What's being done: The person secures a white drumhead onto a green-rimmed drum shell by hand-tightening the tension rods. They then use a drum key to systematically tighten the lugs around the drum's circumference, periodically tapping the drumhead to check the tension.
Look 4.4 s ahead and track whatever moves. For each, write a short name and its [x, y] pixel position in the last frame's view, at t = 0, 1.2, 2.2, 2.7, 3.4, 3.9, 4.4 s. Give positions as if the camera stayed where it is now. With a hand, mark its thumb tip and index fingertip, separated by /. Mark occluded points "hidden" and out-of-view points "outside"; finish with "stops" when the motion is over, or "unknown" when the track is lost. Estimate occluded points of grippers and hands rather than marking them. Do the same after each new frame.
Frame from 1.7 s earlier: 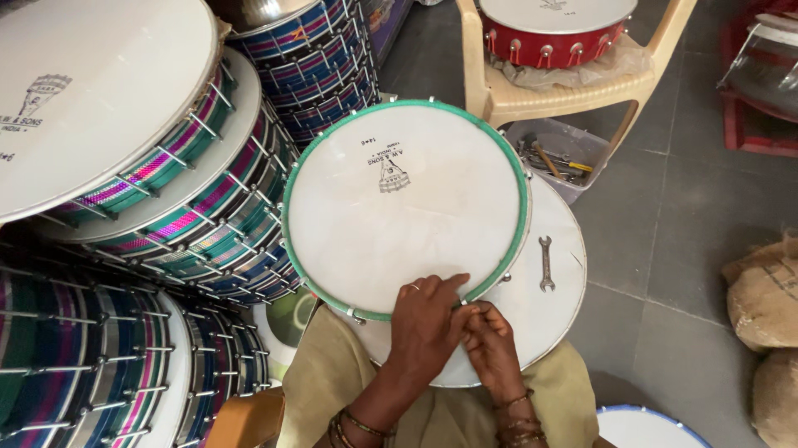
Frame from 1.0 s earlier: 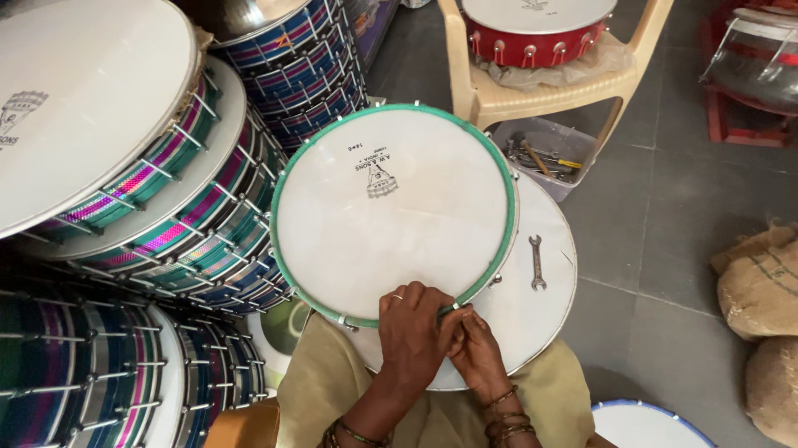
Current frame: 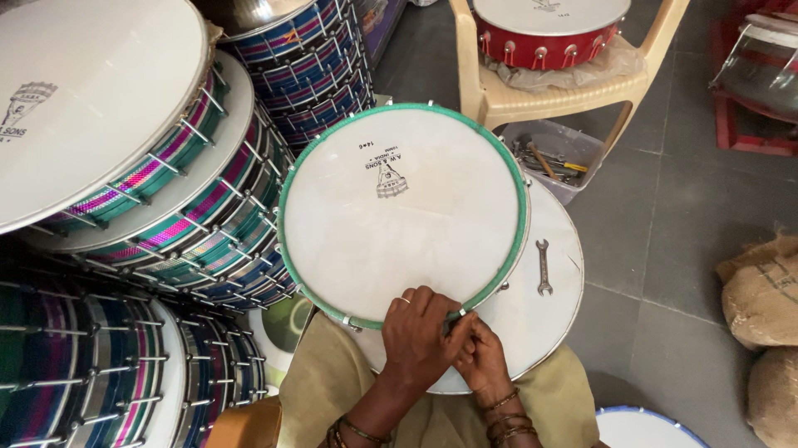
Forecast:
left hand: [470, 314]/[453, 311] [419, 317]/[418, 313] [427, 341]/[418, 315] [421, 339]/[417, 315] [427, 319]/[412, 300] [427, 316]/[414, 308] [426, 318]/[410, 311]
right hand: [477, 314]/[468, 332] [442, 327]/[436, 316] [444, 319]/[439, 316] [444, 327]/[436, 310] [444, 331]/[433, 315] [447, 331]/[434, 319] [448, 318]/[443, 299]

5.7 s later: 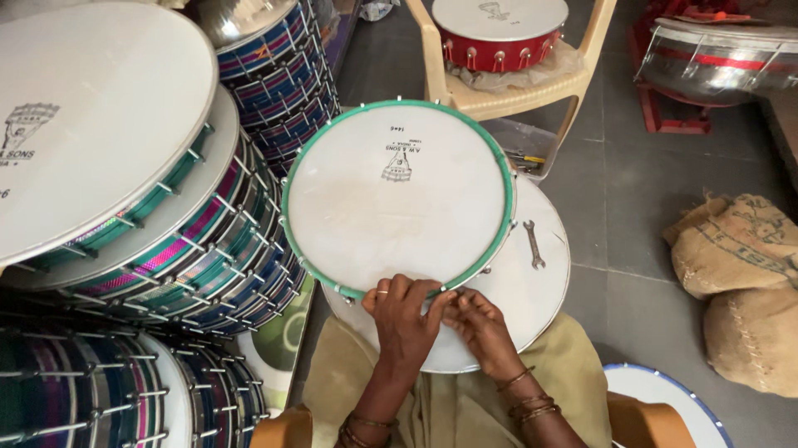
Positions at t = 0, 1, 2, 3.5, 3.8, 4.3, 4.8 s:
green-rimmed drum with white head: [398, 202] [405, 202] [411, 203] [409, 190] stops
left hand: [450, 294]/[437, 288] [453, 292]/[445, 284] [458, 294]/[451, 282] [439, 295]/[450, 272] [452, 303]/[458, 287] [449, 301]/[449, 286] [443, 299]/[442, 284]
right hand: [464, 299]/[458, 296] [453, 304]/[446, 311] [456, 306]/[445, 311] [445, 307]/[439, 289] [445, 306]/[440, 291] [449, 307]/[436, 292] [452, 298]/[436, 291]

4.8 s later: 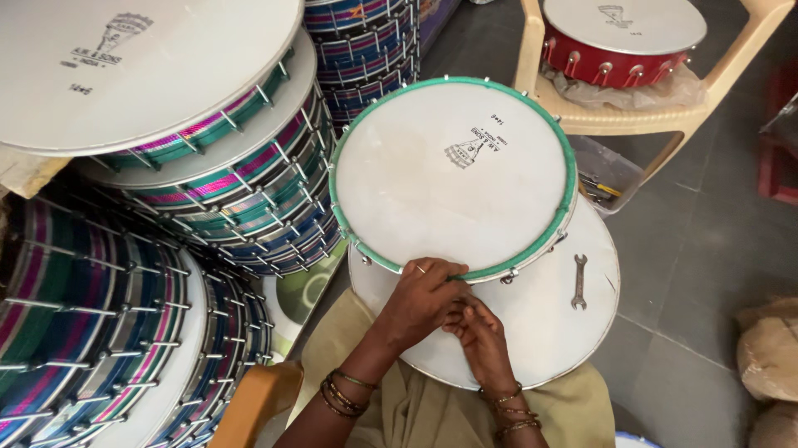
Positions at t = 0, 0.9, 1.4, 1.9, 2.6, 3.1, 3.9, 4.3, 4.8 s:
green-rimmed drum with white head: [454, 180] [425, 174] [426, 173] [430, 173] [427, 173] [423, 173] [421, 174] [421, 173] [410, 173]
left hand: [459, 306]/[463, 290] [435, 292]/[443, 280] [429, 282]/[438, 263] [433, 284]/[441, 264] [433, 281]/[442, 263] [422, 278]/[439, 264] stops
right hand: [468, 307]/[454, 295] [450, 301]/[453, 291] [455, 296]/[458, 292] [462, 296]/[462, 290] [448, 293]/[459, 289] [452, 295]/[461, 286] [441, 290]/[457, 290] [453, 289]/[461, 290] [464, 291]/[473, 279]

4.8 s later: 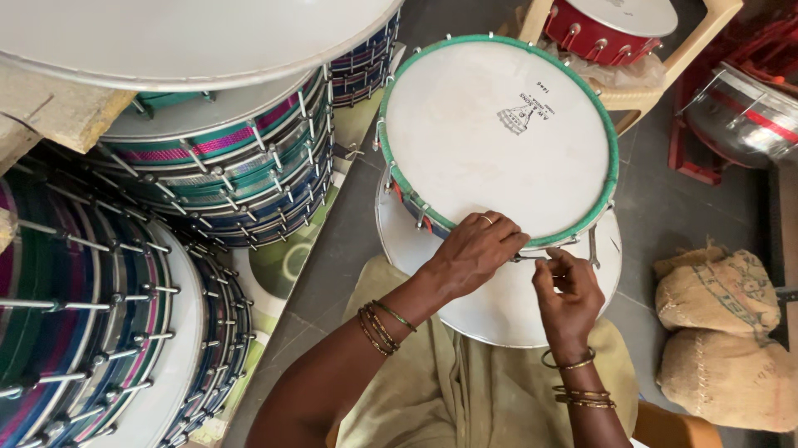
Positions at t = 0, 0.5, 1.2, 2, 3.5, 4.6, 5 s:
green-rimmed drum with white head: [499, 143] [502, 143] [503, 146] [514, 145] [517, 152] [494, 153] [497, 156]
left hand: [506, 251]/[524, 238] [517, 259]/[524, 244] [529, 261]/[519, 248] [530, 267]/[520, 254] [535, 265]/[521, 259] [533, 259]/[524, 248] [530, 262]/[519, 253]
right hand: [539, 264]/[548, 253] [536, 259]/[537, 246] [550, 262]/[544, 239] [523, 271]/[532, 248] [522, 289]/[511, 279] [502, 278]/[493, 273] [506, 274]/[493, 279]

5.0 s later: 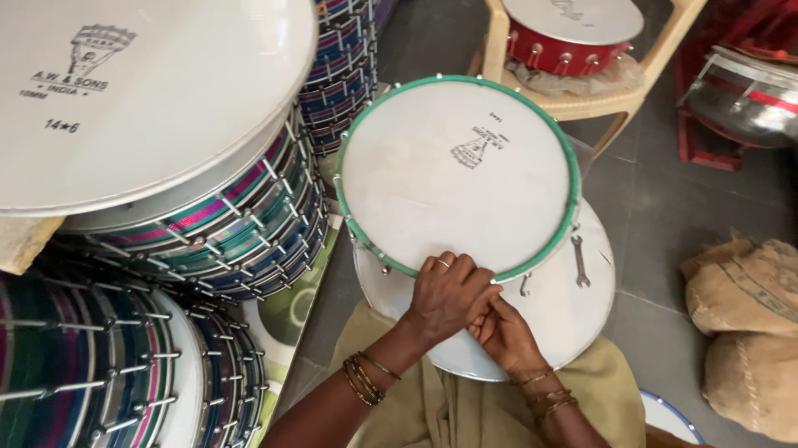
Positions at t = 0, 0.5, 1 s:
left hand: [497, 287]/[484, 279] [450, 279]/[439, 271] [462, 312]/[470, 300]
right hand: [495, 293]/[482, 300] [510, 316]/[503, 323] [507, 294]/[494, 288]

